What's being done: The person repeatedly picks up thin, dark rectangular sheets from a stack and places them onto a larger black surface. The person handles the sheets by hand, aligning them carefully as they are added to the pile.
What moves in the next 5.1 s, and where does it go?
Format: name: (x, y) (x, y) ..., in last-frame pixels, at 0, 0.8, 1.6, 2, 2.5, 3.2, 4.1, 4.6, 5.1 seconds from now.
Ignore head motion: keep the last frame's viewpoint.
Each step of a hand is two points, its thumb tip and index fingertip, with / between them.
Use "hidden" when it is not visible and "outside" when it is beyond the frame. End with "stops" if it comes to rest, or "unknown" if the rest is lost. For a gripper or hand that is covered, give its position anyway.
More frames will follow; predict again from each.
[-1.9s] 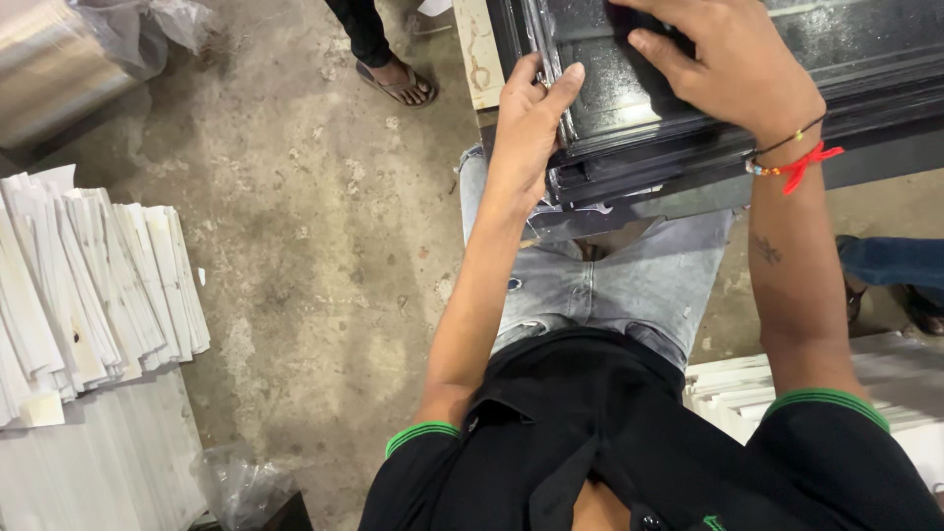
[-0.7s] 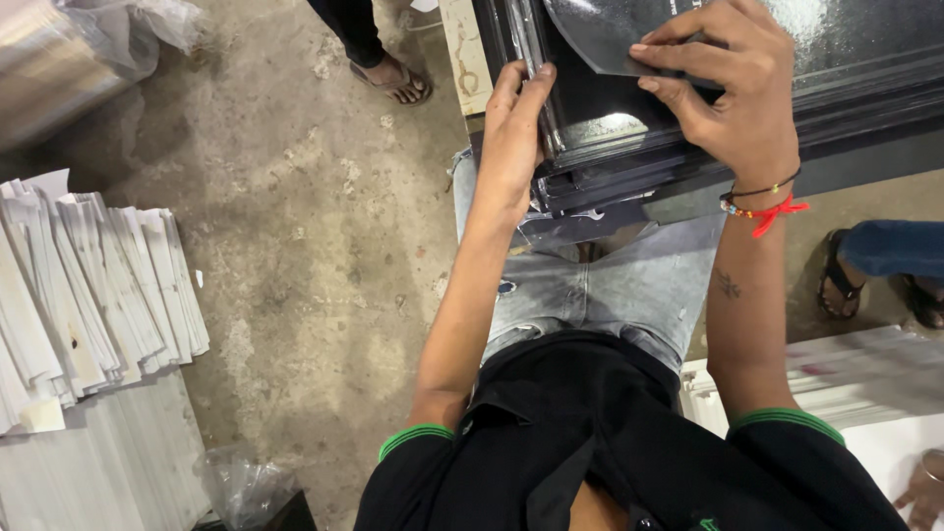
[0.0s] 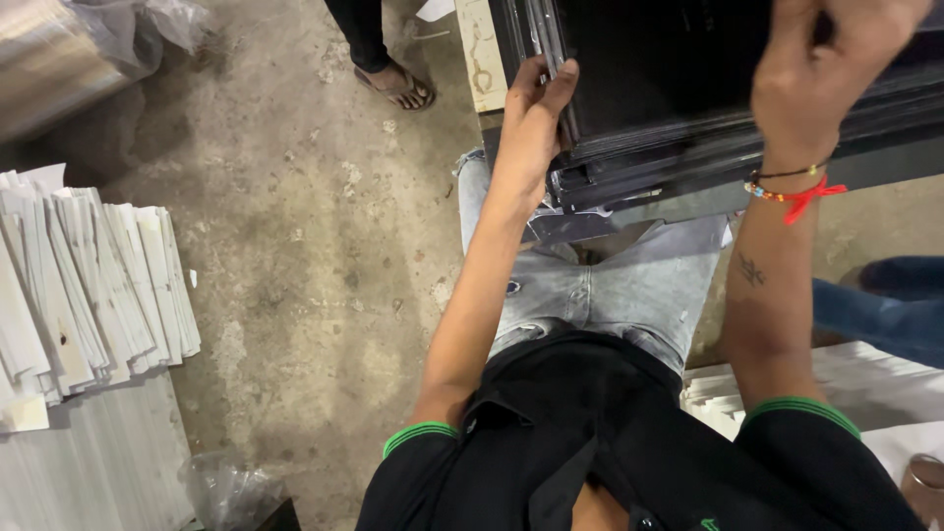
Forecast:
glossy black sheet: (832, 20) (780, 27) stops
glossy black sheet: hidden (806, 71) (806, 71) (806, 71) (806, 71) (806, 71) (784, 76) (812, 63) (799, 67)
left hand: (570, 68)/(572, 68) (564, 70)/(571, 57) (575, 85)/(575, 56) (580, 120)/(569, 54) (582, 142)/(566, 53) (588, 156)/(569, 55) (587, 159)/(580, 57) (605, 102)/(574, 62) (604, 89)/(583, 63)

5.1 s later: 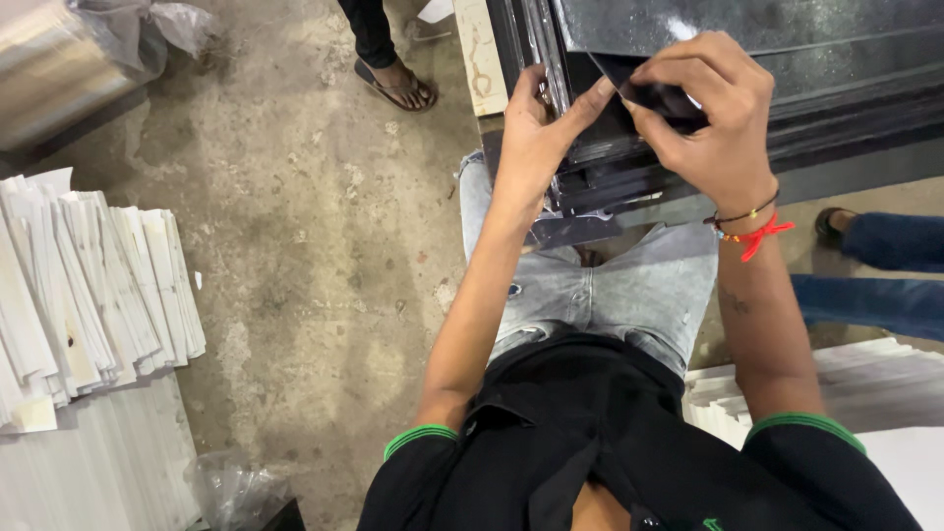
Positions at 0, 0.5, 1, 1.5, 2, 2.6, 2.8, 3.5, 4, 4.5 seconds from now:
glossy black sheet: (789, 71) (813, 58) (816, 61) (822, 62) (817, 62) (805, 24) (806, 17) (874, 1) (797, 16) (797, 16)
left hand: (599, 91)/(578, 66) (593, 106)/(572, 75) (594, 105)/(576, 75) (594, 106)/(576, 73) (594, 107)/(576, 74) (597, 104)/(578, 76) (599, 104)/(579, 77) (595, 98)/(579, 85) (575, 100)/(581, 66) (576, 107)/(580, 61)
right hand: (634, 103)/(647, 85) (640, 118)/(653, 91) (642, 116)/(655, 91) (641, 119)/(655, 94) (642, 119)/(657, 94) (641, 115)/(655, 96) (641, 116)/(655, 95) (724, 33)/outside (617, 106)/(628, 60) (587, 147)/(623, 95)

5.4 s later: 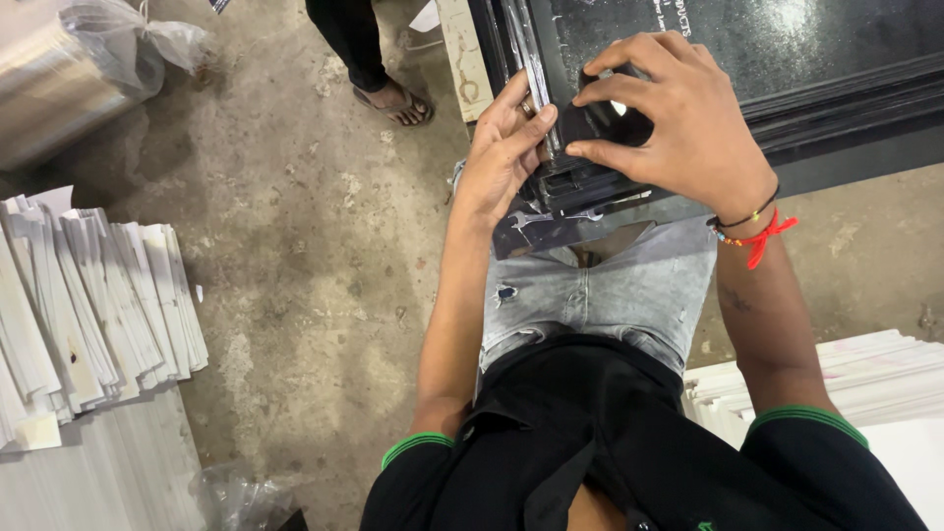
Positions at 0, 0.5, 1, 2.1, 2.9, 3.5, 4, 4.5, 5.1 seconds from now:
glossy black sheet: hidden hidden hidden hidden (739, 40) (786, 3) (738, 10) (719, 13) hidden
glossy black sheet: hidden hidden hidden hidden hidden hidden hidden (766, 67) (732, 49)
left hand: (552, 108)/(554, 63) (551, 108)/(554, 64) (557, 117)/(560, 66) (559, 121)/(551, 75) (593, 84)/(574, 83) (554, 86)/(558, 85) (552, 91)/(555, 77) (563, 97)/(558, 87) (555, 74)/(552, 96)
right hand: (577, 153)/(591, 111) (580, 146)/(596, 114) (583, 131)/(601, 113) unknown

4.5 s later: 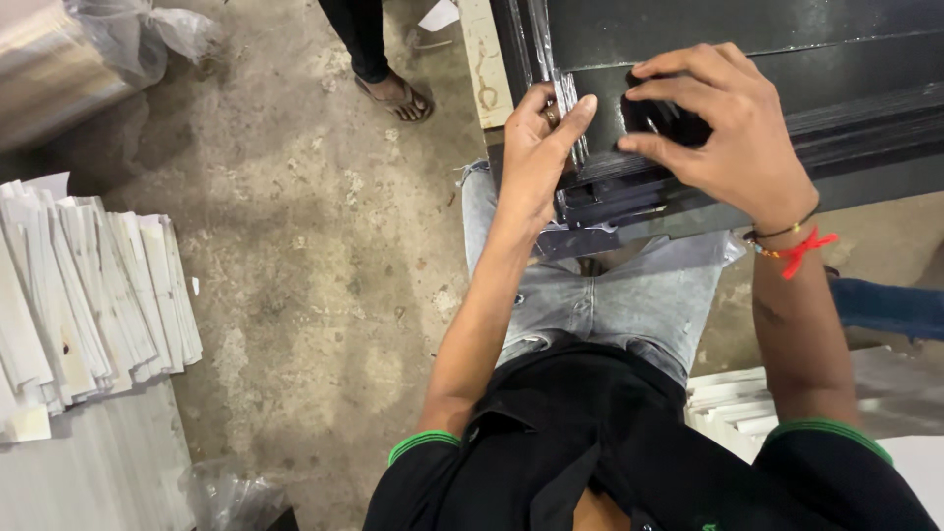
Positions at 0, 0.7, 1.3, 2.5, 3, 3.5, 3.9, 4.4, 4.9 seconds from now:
glossy black sheet: (804, 81) (771, 62) (865, 13) (785, 22) hidden hidden hidden hidden hidden
glossy black sheet: hidden hidden hidden (814, 70) (810, 45) (840, 30) (805, 25) (771, 12) (771, 12)
left hand: (591, 101)/(585, 91) (586, 78)/(580, 100) (589, 90)/(583, 97) (585, 95)/(579, 72) (612, 103)/(585, 73) (616, 100)/(590, 84) (620, 99)/(587, 68) (621, 98)/(587, 70) (619, 94)/(582, 64)
right hand: (623, 143)/(638, 98) (644, 120)/(645, 89) (808, 9)/outside (678, 70)/(686, 65) (696, 55)/(703, 54) (772, 11)/(781, 10) (674, 60)/(645, 24) (699, 101)/(706, 78) (695, 111)/(707, 93)

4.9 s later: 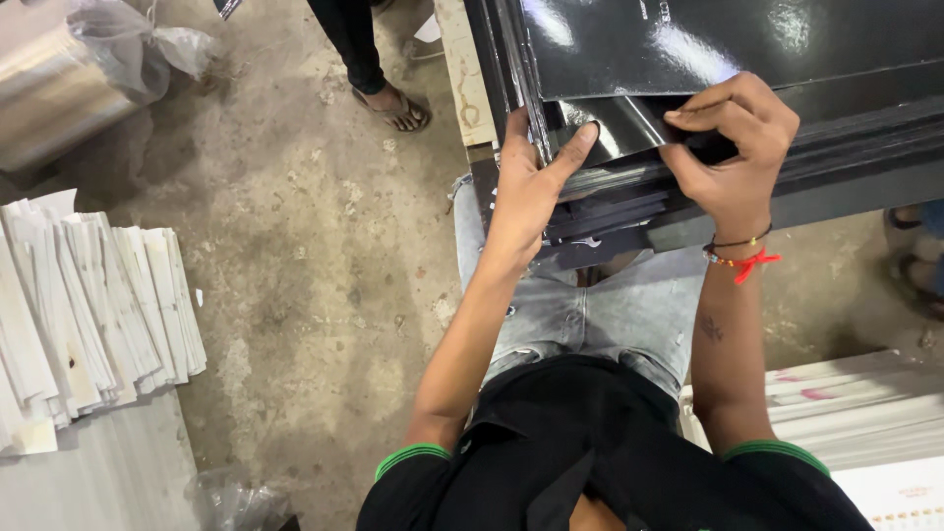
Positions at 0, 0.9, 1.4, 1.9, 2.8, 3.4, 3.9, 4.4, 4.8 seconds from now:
glossy black sheet: (789, 100) (770, 78) (881, 43) (756, 46) (733, 50) hidden hidden hidden hidden
glossy black sheet: hidden hidden hidden (793, 97) (775, 97) (771, 70) (777, 55) (744, 56) (718, 57)
left hand: (589, 129)/(555, 95) (589, 128)/(564, 100) (561, 130)/(565, 114) (570, 130)/(570, 109) (579, 116)/(565, 99) (569, 130)/(567, 118) (574, 123)/(563, 112) (575, 120)/(568, 115) (573, 126)/(570, 117)
right hand: (667, 140)/(677, 124) (695, 130)/(666, 84) (818, 39)/(825, 22) (645, 75)/(623, 44) (672, 124)/(673, 103) (688, 106)/(697, 103) (726, 60)/(705, 40) unknown

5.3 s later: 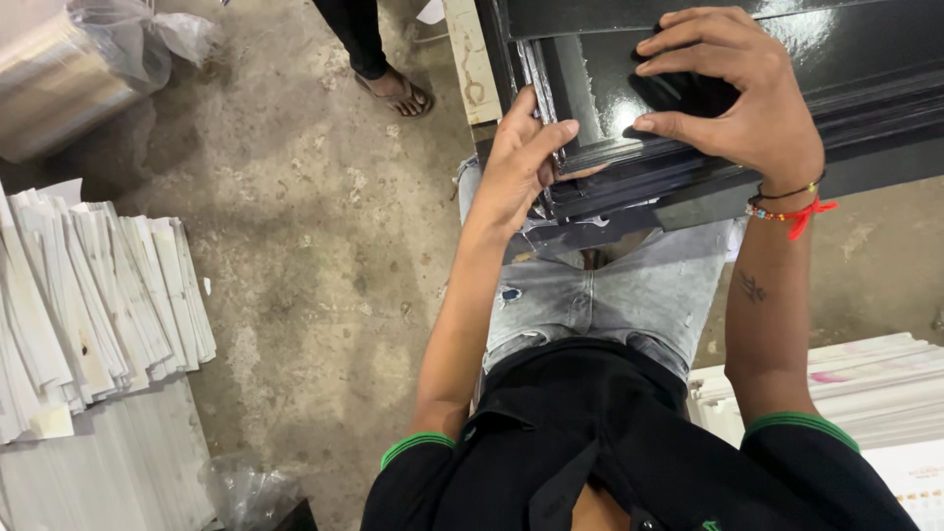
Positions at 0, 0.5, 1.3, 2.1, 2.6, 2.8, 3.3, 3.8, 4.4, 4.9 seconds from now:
glossy black sheet: (789, 56) (784, 51) (776, 35) (746, 27) (732, 20) hidden hidden hidden hidden hidden
glossy black sheet: hidden hidden hidden (785, 72) (769, 65) (757, 53) (763, 37) (742, 25) (724, 12) hidden
glossy black sheet: hidden hidden hidden hidden hidden hidden hidden (793, 68) (769, 54) (764, 38)
left hand: (574, 121)/(567, 88) (600, 108)/(579, 87) (565, 89)/(576, 79) (578, 101)/(579, 84) (592, 105)/(573, 89) (594, 99)/(575, 90) (564, 95)/(551, 82) (584, 84)/(582, 84) (577, 85)/(575, 92) (580, 96)/(575, 93)
right hand: (638, 130)/(649, 78) (627, 134)/(647, 64) (590, 77)/(602, 20) (636, 83)/(645, 82) (613, 117)/(633, 75) (613, 130)/(635, 72) (699, 35)/(719, 55) (615, 46)/(583, 26) (621, 132)/(641, 71) (679, 57)/(702, 78)

